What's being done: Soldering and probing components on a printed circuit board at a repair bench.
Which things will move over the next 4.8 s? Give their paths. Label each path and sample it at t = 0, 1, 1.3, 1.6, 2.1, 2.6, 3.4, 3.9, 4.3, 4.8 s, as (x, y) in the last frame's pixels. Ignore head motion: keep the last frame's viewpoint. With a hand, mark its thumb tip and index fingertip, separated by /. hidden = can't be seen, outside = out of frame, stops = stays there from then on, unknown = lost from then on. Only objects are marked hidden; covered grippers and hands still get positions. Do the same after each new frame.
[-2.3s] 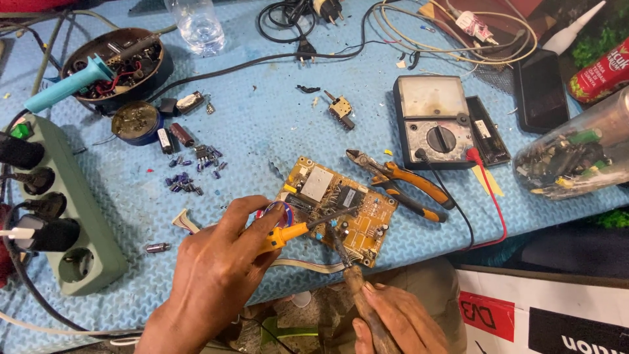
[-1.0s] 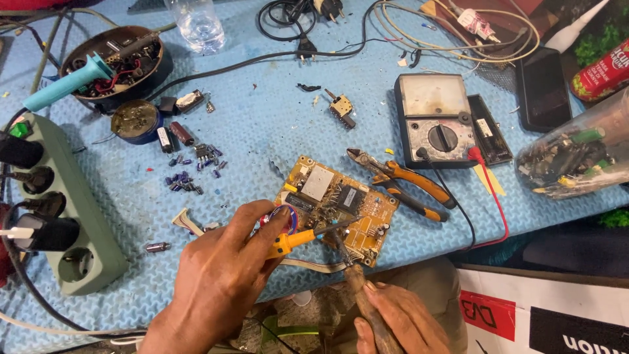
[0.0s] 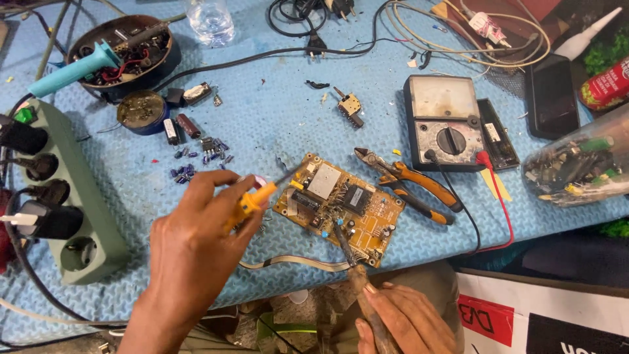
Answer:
yellow-handled screwdriver: (261, 195) (240, 164) (240, 164) (238, 166) (222, 164) (276, 254) (310, 247) stops
wooden-handled soldering iron: (360, 280) (369, 276) (368, 276) (368, 275) (366, 276) (368, 275) stops
red and blue solder wire spool: (258, 184) hidden hidden hidden (232, 171) stops
left hand: (258, 210)/(252, 180) (241, 183)/(230, 165) (240, 184)/(232, 164) (240, 183)/(230, 164) (228, 183)/(213, 156) (271, 287)/(268, 247) (307, 273)/(299, 236) (313, 271)/(292, 241) (315, 264)/(286, 264) (319, 271)/(289, 278)
right hand: (364, 317)/(368, 290) (382, 313)/(384, 285) (382, 313)/(383, 285) stops

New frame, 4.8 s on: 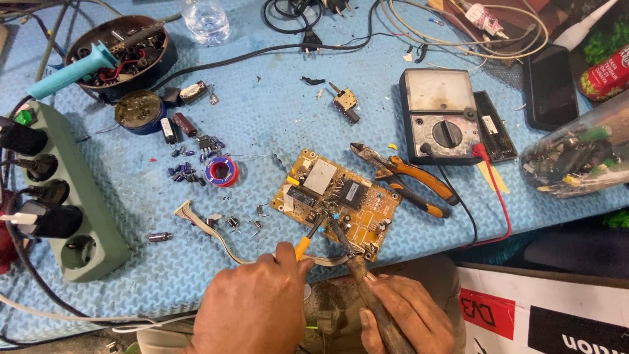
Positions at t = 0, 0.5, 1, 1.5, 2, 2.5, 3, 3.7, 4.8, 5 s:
left hand: (310, 269)/(282, 276) (309, 278)/(284, 258) (311, 276)/(288, 268) (307, 278)/(287, 269) (311, 279)/(289, 276) (310, 277)/(287, 276) (305, 275)/(291, 268) (301, 275)/(292, 267) (296, 275)/(289, 267) (299, 276)/(286, 265)
right hand: (367, 305)/(368, 281) (365, 309)/(370, 285) (364, 306)/(368, 281) (363, 304)/(370, 283) (360, 308)/(366, 285) (365, 306)/(368, 282) (365, 305)/(369, 282) (368, 310)/(372, 284) (372, 310)/(376, 284) (372, 314)/(380, 287)

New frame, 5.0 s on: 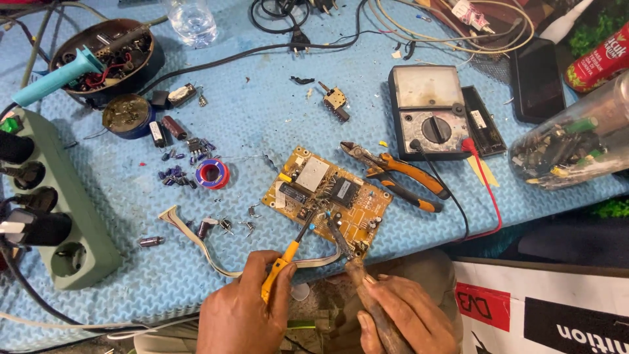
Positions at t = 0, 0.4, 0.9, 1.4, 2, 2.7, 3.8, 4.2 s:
yellow-handled screwdriver: (289, 253) (289, 251) (290, 249) (290, 249) (291, 250) (264, 266) (216, 170) (196, 220)
wooden-handled soldering iron: (358, 272) (351, 263) (347, 257) (349, 256) (347, 255) (351, 257) (358, 259) (360, 258)
left hand: (291, 274)/(278, 263) (294, 269)/(279, 260) (298, 267)/(280, 257) (295, 268)/(281, 259) (297, 267)/(278, 261) (274, 290)/(251, 270) (227, 183)/(215, 168) (225, 191)/(194, 220)
right hand: (363, 309)/(370, 282) (358, 298)/(364, 273) (357, 292)/(358, 264) (361, 292)/(358, 263) (358, 292)/(353, 263) (363, 295)/(359, 265) (372, 298)/(369, 270) (371, 298)/(368, 267)

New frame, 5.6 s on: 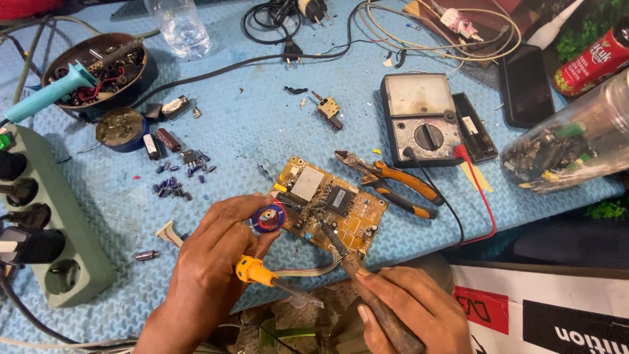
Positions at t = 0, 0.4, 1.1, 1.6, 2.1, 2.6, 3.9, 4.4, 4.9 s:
yellow-handled screwdriver: (267, 277) (267, 276) (271, 276) (273, 276) (211, 227) (185, 176) (288, 270) (289, 261) (293, 253)
red and blue solder wire spool: (268, 218) (268, 216) (269, 216) (270, 214) (212, 202) hidden (188, 192) stops
left hand: (275, 235)/(246, 253) (274, 235)/(243, 251) (274, 236)/(244, 250) (277, 237)/(247, 249) (215, 222)/(197, 229) (188, 194)/(161, 217) (291, 300)/(270, 279) (296, 291)/(275, 266) (299, 282)/(279, 271)
right hand: (366, 303)/(361, 276) (363, 300)/(359, 276) (353, 299)/(352, 271) (354, 296)/(353, 270) (353, 300)/(347, 275) (357, 304)/(352, 274) stops

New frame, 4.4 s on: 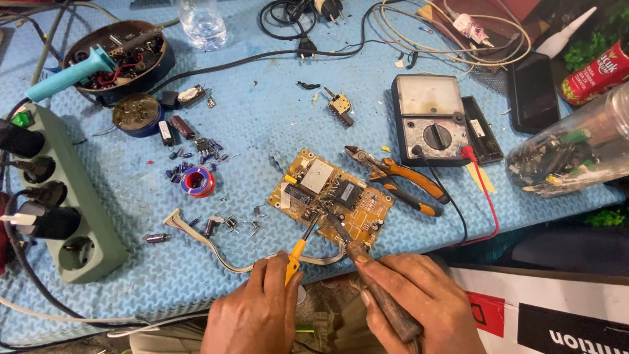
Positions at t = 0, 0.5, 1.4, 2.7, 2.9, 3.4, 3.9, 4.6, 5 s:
yellow-handled screwdriver: (297, 251) (300, 243) (301, 244) (303, 244) stops
left hand: (302, 280)/(282, 256) (305, 273)/(285, 261) (306, 267)/(283, 247) (308, 267)/(286, 249) (312, 265)/(291, 248) (312, 271)/(291, 245) (312, 272)/(291, 251) (306, 270)/(291, 256) (310, 267)/(291, 261)
right hand: (366, 294)/(359, 261) (366, 292)/(359, 260) (369, 294)/(362, 260) (372, 279)/(369, 254) (371, 278)/(368, 251) (373, 287)/(369, 258) stops

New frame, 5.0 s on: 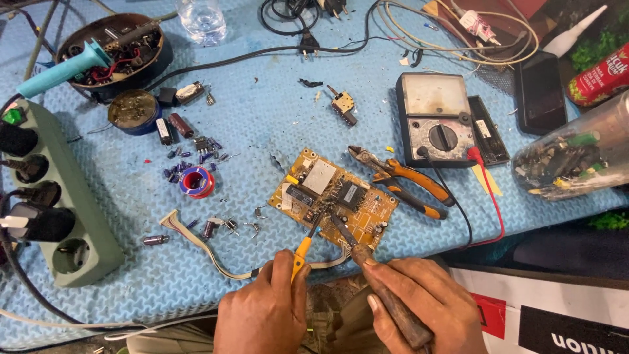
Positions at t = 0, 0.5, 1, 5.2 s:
yellow-handled screwdriver: (303, 248) (302, 250) (302, 251) (256, 124)
wooden-handled soldering iron: (362, 256) (364, 257) (364, 258) (434, 280)
left hand: (307, 276)/(288, 269) (300, 277)/(287, 262) (299, 274)/(289, 263) (273, 107)/(267, 101)
right hand: (374, 297)/(371, 268) (376, 299)/(371, 268) (376, 301)/(370, 269) (416, 314)/(409, 297)

